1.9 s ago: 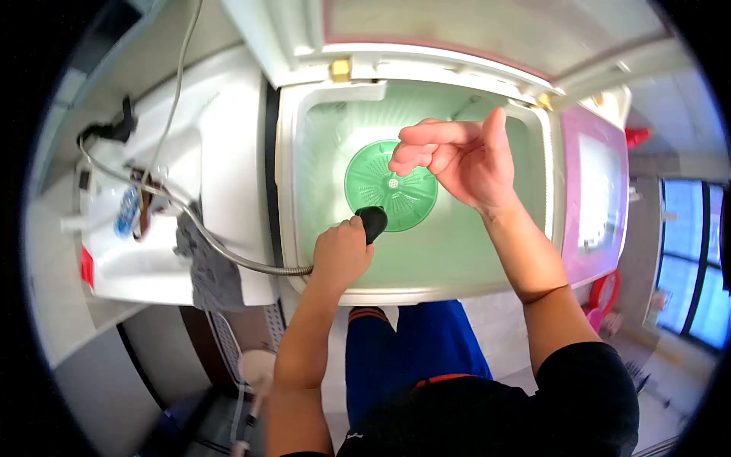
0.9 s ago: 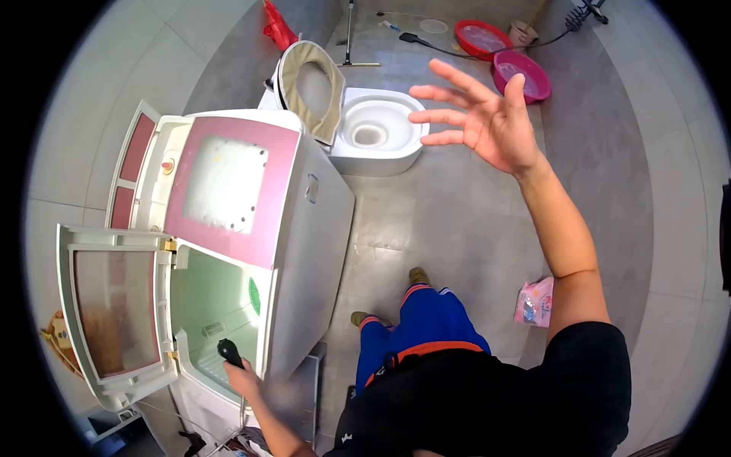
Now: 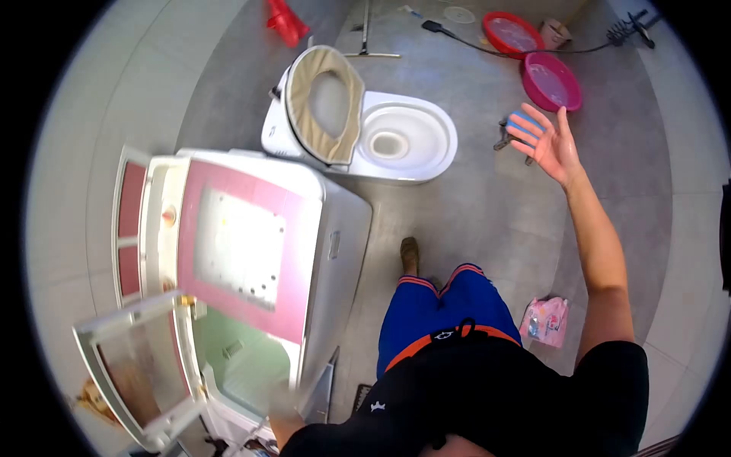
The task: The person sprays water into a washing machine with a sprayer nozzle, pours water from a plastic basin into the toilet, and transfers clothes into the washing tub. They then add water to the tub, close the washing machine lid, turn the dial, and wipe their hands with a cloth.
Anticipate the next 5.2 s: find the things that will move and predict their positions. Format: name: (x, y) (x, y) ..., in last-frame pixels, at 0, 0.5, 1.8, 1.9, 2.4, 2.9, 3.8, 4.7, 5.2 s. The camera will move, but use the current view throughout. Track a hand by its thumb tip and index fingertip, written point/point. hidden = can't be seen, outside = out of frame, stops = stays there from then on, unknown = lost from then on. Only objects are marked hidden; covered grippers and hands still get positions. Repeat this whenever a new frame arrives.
pink plastic basin: (551, 82) (551, 82) (551, 82) (551, 82) (549, 78) (544, 81) (510, 57) (520, 38) (518, 36)
left hand: (293, 381)/(284, 378) (278, 369)/(269, 373) (569, 7)/(567, 8) (570, 10)/(568, 11) (532, 63)/(530, 65) (523, 72)/(523, 74) (479, 72)/(481, 71) (481, 90)/(483, 87) (480, 89)/(484, 87)
right hand: (563, 106)/(522, 106) (569, 47)/(523, 37) (604, 33)/(590, 29) (607, 49)/(595, 47) (575, 98)/(579, 102) (563, 75)/(568, 80) (536, 37)/(537, 38) outside outside

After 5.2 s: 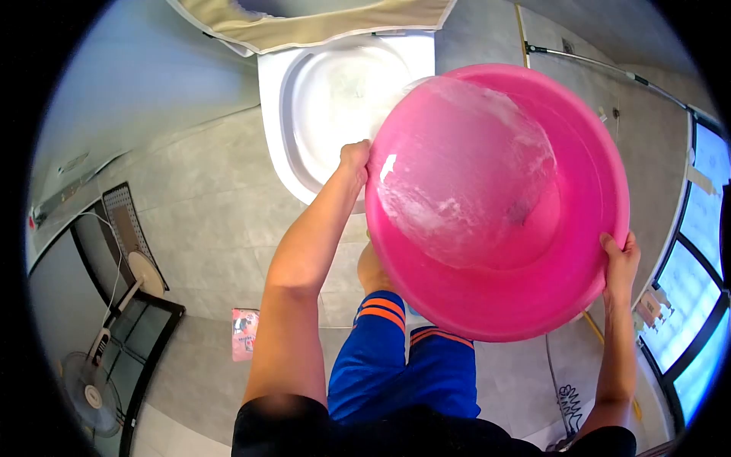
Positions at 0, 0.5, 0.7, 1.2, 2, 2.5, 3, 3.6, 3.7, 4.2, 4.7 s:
pink plastic basin: (497, 202) (505, 205) (505, 204) (500, 214) (523, 166) (512, 170) (501, 155) (462, 149) (455, 146) (447, 143) (519, 152)
left hand: (366, 140)/(376, 146) (370, 137)/(385, 143) (370, 131)/(385, 140) (388, 116)/(386, 128) (409, 65)/(412, 67) (382, 84)/(393, 88) (379, 111)/(374, 105) (376, 153)/(372, 144) (376, 155)/(373, 147) (397, 176)/(390, 167) (374, 177)/(361, 161)
right hand: (604, 235)/(607, 229) (611, 236)/(616, 223) (612, 227)/(616, 213) (612, 231)/(612, 221) (606, 238)/(611, 232) (616, 235)/(624, 226) (616, 195)/(620, 186) (500, 230)/(511, 220) (471, 221)/(487, 213) (208, 246)/(248, 226) (651, 239)/(645, 219)

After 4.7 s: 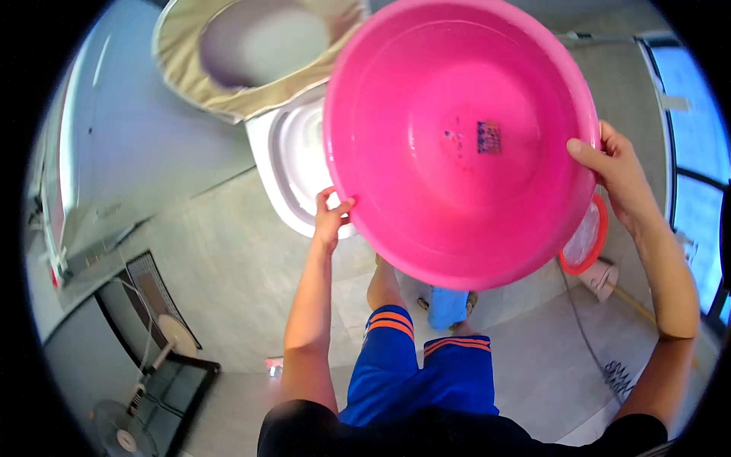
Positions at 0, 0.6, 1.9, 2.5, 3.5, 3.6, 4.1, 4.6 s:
pink plastic basin: (461, 142) (505, 247) (506, 264) stops
left hand: (352, 198)/(341, 190) (304, 160)/(299, 161) (326, 56)/(328, 41) (186, 334)/(187, 332) (81, 297)/(79, 300) (67, 284)/(66, 287) (57, 255)/(57, 255) (54, 256)/(58, 260)
right hand: (573, 148)/(567, 138) (522, 298)/(521, 297) (522, 312)/(525, 303) (433, 314)/(435, 311) (52, 275)/(49, 271) unknown

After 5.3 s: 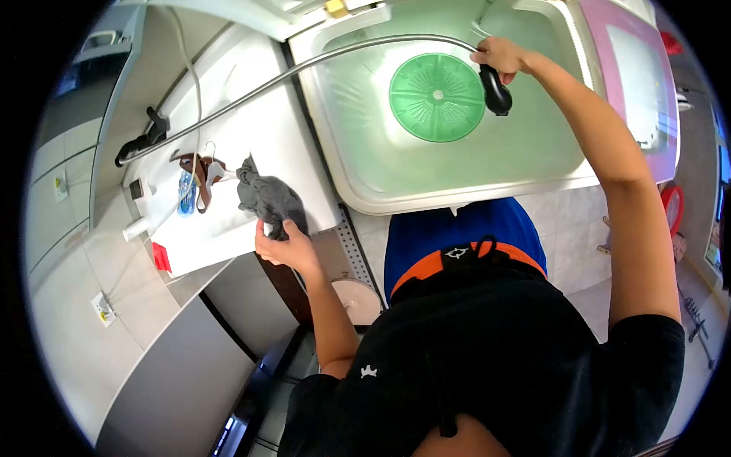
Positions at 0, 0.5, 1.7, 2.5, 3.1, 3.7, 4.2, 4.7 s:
black sprayer nozzle with metal hose: (497, 96) (389, 102) (379, 107) stops
large pink-framed wash tub lid: hidden hidden outside (517, 71) (497, 80) hidden hidden hidden
small pink-framed spin tub lid: (634, 86) (634, 86) (634, 86) (634, 86) (634, 86) (635, 96) (646, 102) (664, 66)
left hand: (285, 222)/(263, 220) (398, 152)/(381, 108) (346, 103)/(351, 87) (401, 262)/(389, 250) (427, 253)/(407, 253) unknown
right hand: (469, 54)/(482, 65) (424, 64)/(420, 84) unknown

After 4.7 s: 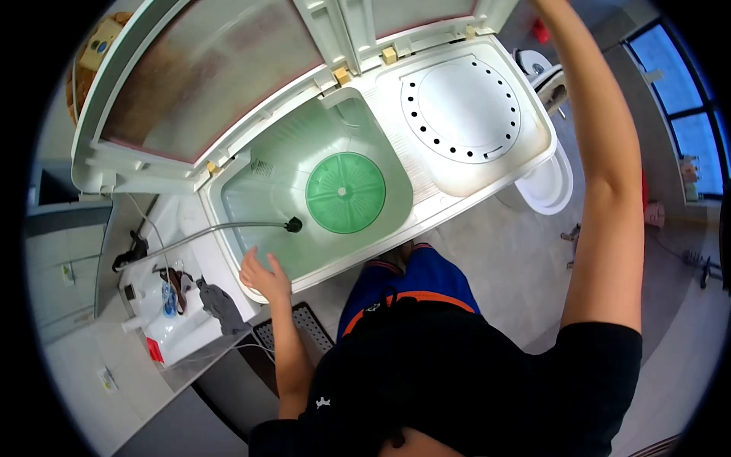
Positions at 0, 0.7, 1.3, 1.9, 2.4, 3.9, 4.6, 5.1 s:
small pink-framed spin tub lid: (455, 50) outside stops
round perforated white inner lid: (460, 111) (453, 70) (433, 31) stops
pink and blue striped fabric: hidden (449, 124) (449, 124) (452, 139) (450, 122) (285, 75) (423, 157) (430, 108)

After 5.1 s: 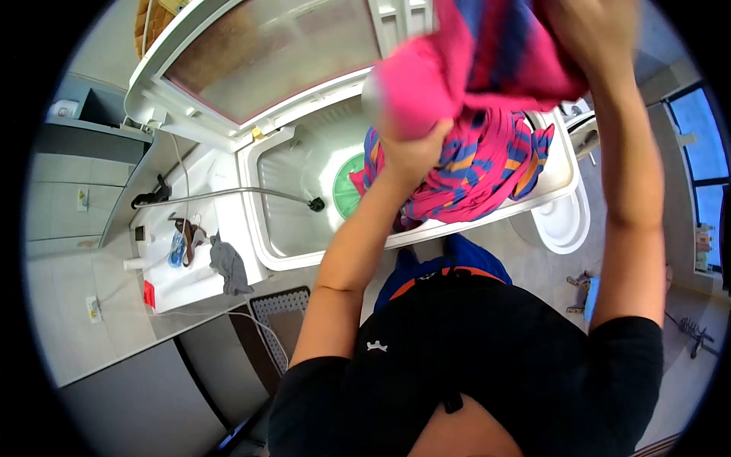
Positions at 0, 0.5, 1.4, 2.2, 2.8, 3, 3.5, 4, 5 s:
black sprayer nozzle with metal hose: (316, 205) (316, 205) (316, 205) (316, 205) (316, 205) (316, 205) (330, 198) (345, 191) (319, 164)
pink and blue striped fabric: (468, 126) (372, 147) (429, 176) (395, 184) (373, 189) stops
left hand: (444, 121)/(419, 89) (230, 130)/(235, 116) (361, 149)/(360, 152) unknown
right hand: outside outside (496, 154)/(499, 149) unknown

